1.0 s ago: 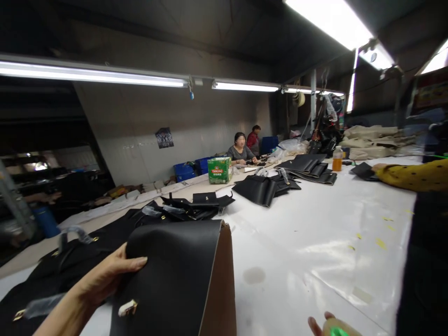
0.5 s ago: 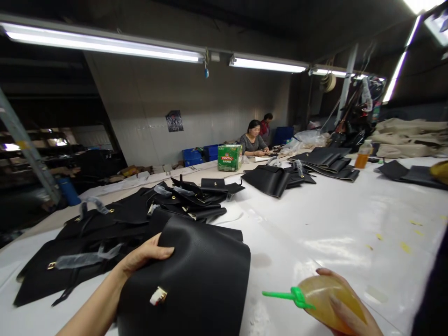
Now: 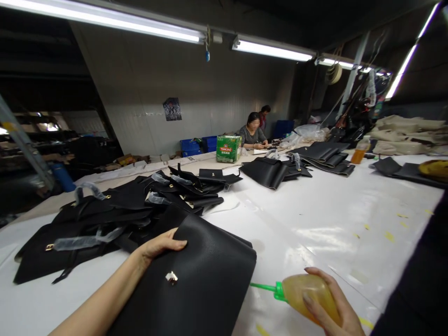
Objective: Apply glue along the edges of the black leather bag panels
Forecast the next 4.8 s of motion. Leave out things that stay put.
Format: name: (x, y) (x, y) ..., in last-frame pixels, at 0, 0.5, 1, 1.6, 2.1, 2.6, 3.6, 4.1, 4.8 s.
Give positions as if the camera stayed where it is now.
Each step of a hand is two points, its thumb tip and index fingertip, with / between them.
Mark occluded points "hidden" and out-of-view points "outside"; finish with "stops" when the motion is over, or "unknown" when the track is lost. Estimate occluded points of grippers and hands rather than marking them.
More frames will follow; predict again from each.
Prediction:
black leather bag body with gold clasp: (189, 282) (184, 284) (184, 277) (180, 278) (179, 282) (179, 282) (178, 279) (176, 282) (175, 291)
glue squeeze bottle with green nozzle: hidden (277, 271) (269, 251) (262, 271) (263, 264) (262, 269) (261, 267) (260, 257) (258, 287)
left hand: (186, 244)/(194, 235) (185, 234)/(190, 230) (183, 237)/(189, 231) (181, 237)/(187, 231) (179, 238)/(185, 233) (179, 237)/(185, 231) (178, 236)/(185, 230) (177, 238)/(184, 232) (176, 240)/(183, 233)

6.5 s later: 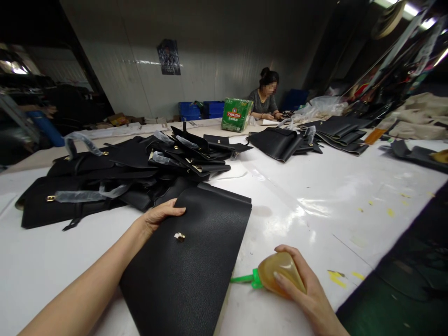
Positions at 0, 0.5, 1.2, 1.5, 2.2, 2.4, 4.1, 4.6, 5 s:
black leather bag body with gold clasp: (189, 260) (189, 260) (188, 258) (189, 252) (190, 247) (189, 243) hidden (208, 211) (194, 226)
glue squeeze bottle with green nozzle: (279, 274) (280, 282) (281, 274) (281, 268) (279, 263) (278, 264) hidden hidden (346, 272)
right hand: (278, 271)/(280, 253) (279, 280)/(279, 259) (279, 276)/(283, 258) (278, 273)/(279, 255) (276, 262)/(278, 245) (277, 256)/(278, 241) unknown

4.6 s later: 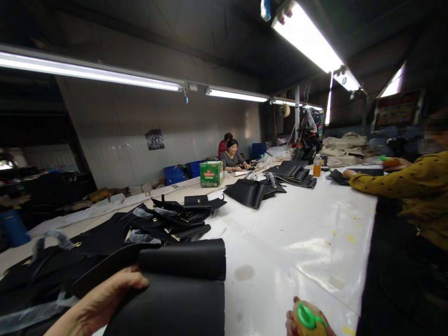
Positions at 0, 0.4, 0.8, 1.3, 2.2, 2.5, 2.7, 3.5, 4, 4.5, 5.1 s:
black leather bag body with gold clasp: (168, 291) (155, 314) outside outside outside outside outside outside outside outside outside
glue squeeze bottle with green nozzle: hidden (306, 326) (278, 319) (235, 279) (226, 285) (226, 279) (229, 276) (228, 278) (228, 287) (228, 290) (227, 295)
left hand: (152, 281)/(160, 264) (150, 273)/(155, 266) (131, 293)/(131, 289) unknown

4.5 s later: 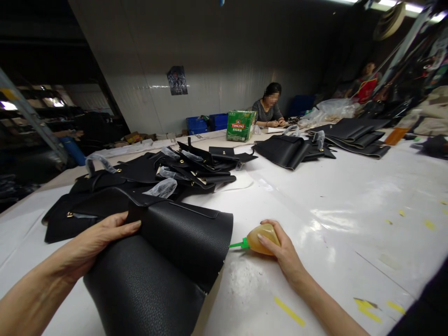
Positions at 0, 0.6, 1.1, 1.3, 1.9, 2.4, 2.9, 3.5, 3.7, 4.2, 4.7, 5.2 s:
black leather bag body with gold clasp: (158, 259) (157, 262) (157, 262) (157, 262) (157, 268) (157, 274) (154, 286) (152, 288) (152, 288) stops
glue squeeze bottle with green nozzle: (262, 239) (260, 243) (260, 233) (260, 234) (273, 237) (274, 250) (261, 253) (261, 258) (261, 253) (260, 263) (256, 273) (262, 258)
right hand: (261, 233)/(263, 226) (260, 237)/(262, 228) (259, 230)/(263, 221) (259, 230)/(263, 222) (273, 230)/(274, 226) (270, 244)/(275, 234) (260, 249)/(265, 237) (259, 251)/(264, 240) (260, 249)/(265, 238) (257, 255)/(262, 243) (254, 262)/(258, 249) (258, 254)/(264, 242)

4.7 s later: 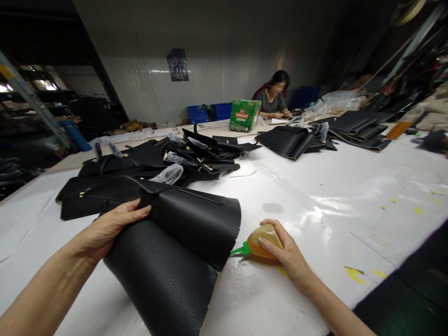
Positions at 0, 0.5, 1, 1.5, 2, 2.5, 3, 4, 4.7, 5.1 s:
black leather bag body with gold clasp: (172, 251) (172, 251) (171, 251) (168, 258) (168, 264) (165, 268) (163, 271) (157, 280) (152, 283) (155, 282)
glue squeeze bottle with green nozzle: (263, 243) (268, 231) (266, 231) (264, 242) (267, 251) (269, 245) (268, 253) (264, 280) (264, 294) (266, 279)
left hand: (156, 210)/(161, 200) (153, 212)/(159, 202) (152, 213)/(158, 203) (152, 220)/(155, 206) (144, 246)/(147, 221) (140, 249)/(142, 225) (134, 246)/(137, 227) (119, 260)/(124, 242) (105, 269)/(111, 255) (103, 273)/(110, 259)
right hand: (262, 234)/(264, 224) (266, 227)/(270, 219) (265, 229)/(268, 219) (263, 238)/(267, 227) (265, 247)/(268, 234) (268, 245)/(271, 232) (267, 249)/(269, 235) (263, 278)/(265, 258) (264, 284)/(266, 262) (264, 278)/(269, 259)

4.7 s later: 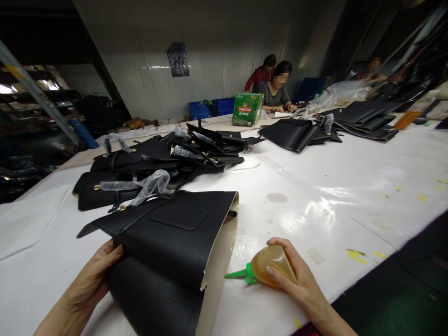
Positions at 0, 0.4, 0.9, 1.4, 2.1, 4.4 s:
black leather bag body with gold clasp: (170, 259) (173, 257) (171, 261) (171, 263) (171, 262) (192, 217)
glue squeeze bottle with green nozzle: (272, 267) (273, 254) (265, 275) (266, 273) (269, 267) hidden
left hand: (130, 245)/(133, 234) (129, 247)/(132, 237) (129, 251)/(132, 238) (129, 252)/(134, 241) (128, 251)/(132, 238) (129, 209)/(133, 196)
right hand: (272, 258)/(273, 241) (272, 253)/(276, 238) (267, 266)/(270, 248) stops

